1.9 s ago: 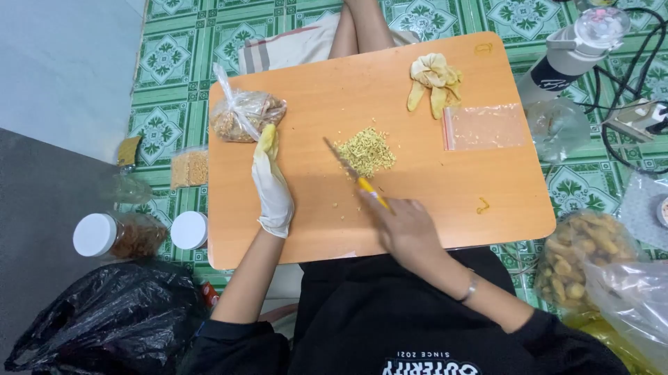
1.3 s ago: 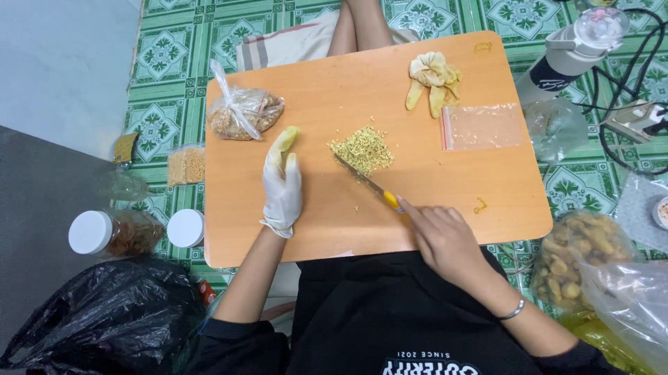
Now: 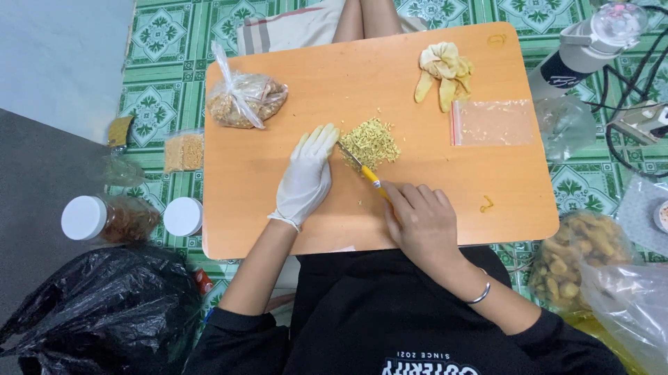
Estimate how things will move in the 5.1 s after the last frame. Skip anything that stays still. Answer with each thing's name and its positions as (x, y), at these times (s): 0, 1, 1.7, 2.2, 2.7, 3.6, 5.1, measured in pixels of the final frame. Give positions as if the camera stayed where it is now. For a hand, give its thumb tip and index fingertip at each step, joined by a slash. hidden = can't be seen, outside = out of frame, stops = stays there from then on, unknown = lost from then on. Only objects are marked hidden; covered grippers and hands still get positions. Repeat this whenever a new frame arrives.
yellow-handled knife: (366, 172) (370, 173) (377, 177) (374, 162) (379, 171) (386, 172) (387, 167)
left hand: (324, 158)/(341, 128) (325, 163)/(344, 132) (330, 161)/(349, 135) (331, 156)/(339, 131) (335, 160)/(345, 130) stops
right hand: (386, 198)/(383, 182) (390, 203)/(388, 190) (393, 202)/(391, 194) (403, 183)/(397, 173) (400, 197)/(397, 188) (417, 197)/(408, 190) (426, 199)/(418, 194)

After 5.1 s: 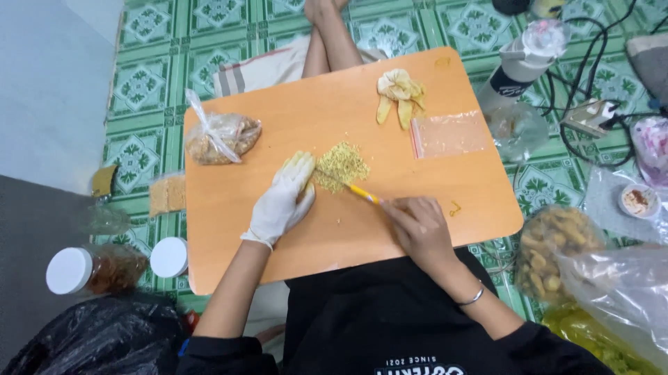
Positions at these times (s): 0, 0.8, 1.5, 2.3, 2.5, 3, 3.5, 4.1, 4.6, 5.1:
left hand: (309, 188)/(313, 160) (308, 186)/(313, 157) (308, 184)/(313, 153) (307, 184)/(314, 154) (308, 184)/(314, 156) (308, 184)/(310, 153) (293, 183)/(297, 153) (295, 188)/(302, 164) stops
right hand: (392, 213)/(383, 208) (384, 208)/(381, 200) (386, 200)/(384, 197) (384, 209)/(382, 206) (383, 206)/(381, 204) (371, 205)/(374, 193) (366, 209)/(357, 194) (370, 217)/(356, 200) stops

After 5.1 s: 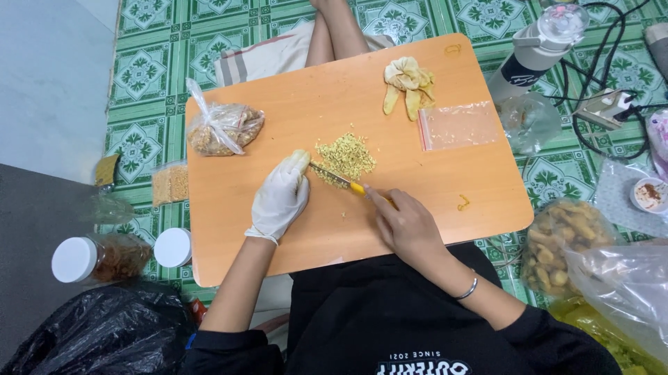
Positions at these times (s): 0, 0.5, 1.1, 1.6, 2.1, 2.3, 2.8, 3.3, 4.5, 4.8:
yellow-handled knife: (352, 185) (353, 187) (354, 186) (350, 190) (350, 192) (349, 193) (349, 190) (341, 198) (349, 195) (345, 191)
right hand: (379, 208)/(366, 190) (383, 209)/(366, 190) (385, 206)/(367, 190) (381, 213)/(362, 201) (379, 214)/(361, 200) (377, 214)/(361, 201) (376, 210)/(362, 200) (358, 226)/(350, 209) (368, 219)/(360, 208) (365, 214)/(360, 203)

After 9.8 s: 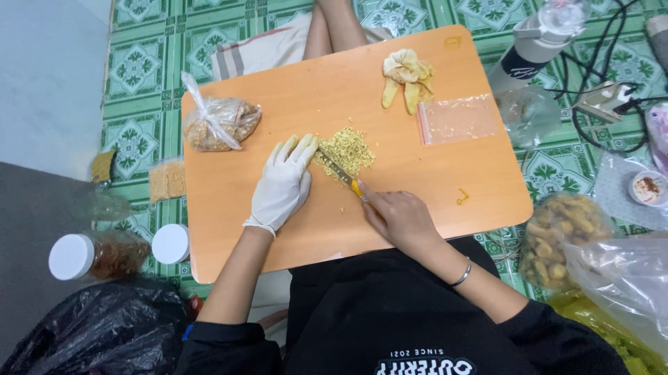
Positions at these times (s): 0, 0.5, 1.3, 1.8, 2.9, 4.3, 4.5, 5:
right hand: (367, 203)/(360, 186) (366, 203)/(356, 185) (370, 200)/(365, 190) (381, 199)/(380, 188) (378, 211)/(383, 209) (386, 203)/(385, 193) (390, 196)/(387, 186) (386, 193)/(388, 187)

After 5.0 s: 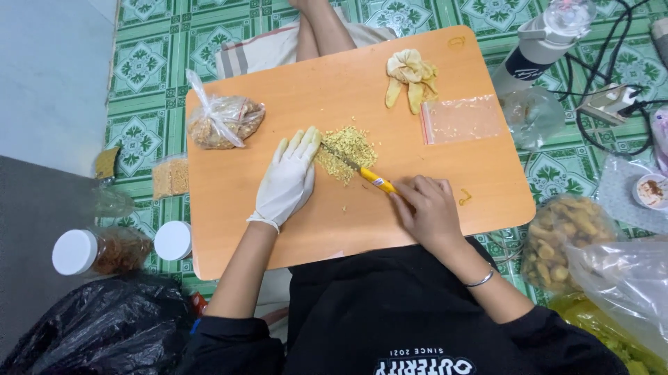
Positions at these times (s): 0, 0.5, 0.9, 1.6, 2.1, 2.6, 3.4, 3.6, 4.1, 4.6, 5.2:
left hand: (311, 164)/(320, 134) (310, 164)/(316, 133) (309, 164)/(318, 132) (309, 165)/(321, 132) (309, 166)/(322, 136) (309, 164)/(319, 131) (314, 165)/(326, 135) (313, 166)/(326, 135) (311, 166)/(325, 136) (312, 164)/(309, 124) (312, 162)/(306, 128)
right hand: (391, 192)/(393, 186) (390, 179)/(388, 170) (397, 185)/(394, 176) (391, 194)/(393, 188) (395, 194)/(397, 189) (400, 182)/(398, 172) (389, 189)/(389, 180) (387, 189)/(387, 178) (387, 189)/(382, 184) (387, 191)/(385, 183) (390, 182)/(389, 173)

